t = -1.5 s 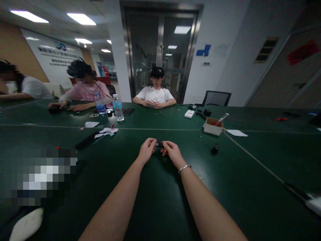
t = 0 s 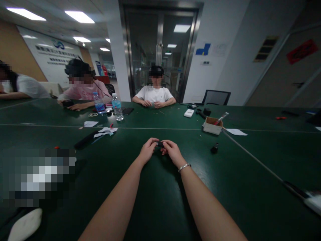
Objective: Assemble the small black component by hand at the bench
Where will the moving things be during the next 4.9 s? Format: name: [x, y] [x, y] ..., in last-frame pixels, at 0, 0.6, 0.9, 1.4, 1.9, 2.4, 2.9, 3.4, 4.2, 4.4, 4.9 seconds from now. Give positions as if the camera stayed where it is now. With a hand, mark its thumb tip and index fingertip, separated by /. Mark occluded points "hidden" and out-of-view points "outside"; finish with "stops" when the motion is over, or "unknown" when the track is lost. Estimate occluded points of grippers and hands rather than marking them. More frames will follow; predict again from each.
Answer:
right hand: [162, 142]/[161, 142] [162, 142]/[161, 142] [162, 143]/[161, 142] [162, 142]/[160, 142] [162, 142]/[160, 142] [161, 148]/[164, 133] [163, 142]/[162, 138] [161, 148]/[165, 134] [163, 144]/[163, 138] [162, 145]/[164, 136] [161, 145]/[161, 142]

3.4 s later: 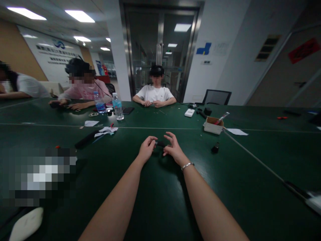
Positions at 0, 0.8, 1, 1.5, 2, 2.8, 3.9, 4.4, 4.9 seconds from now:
left hand: [155, 141]/[157, 140] [155, 141]/[157, 140] [155, 141]/[157, 140] [156, 140]/[155, 143] [156, 139]/[154, 144] [155, 139]/[153, 145] [155, 143]/[155, 141] stops
right hand: [162, 147]/[166, 134] [164, 144]/[164, 137] [163, 145]/[164, 135] [162, 144]/[162, 141] stops

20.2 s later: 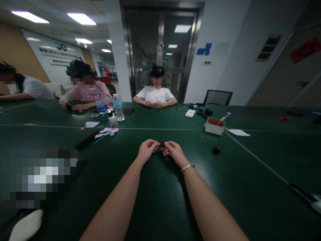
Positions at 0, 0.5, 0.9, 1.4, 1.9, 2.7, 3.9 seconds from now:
left hand: [158, 142]/[158, 144] [157, 140]/[156, 150] [154, 139]/[153, 150] [157, 141]/[156, 148] [158, 143]/[158, 142] [156, 140]/[155, 149] [158, 142]/[158, 142]
right hand: [164, 142]/[164, 144] [162, 144]/[163, 144] [161, 149]/[160, 142] [161, 142]/[162, 147] [164, 140]/[163, 146] [162, 148]/[161, 142] [163, 145]/[163, 143]

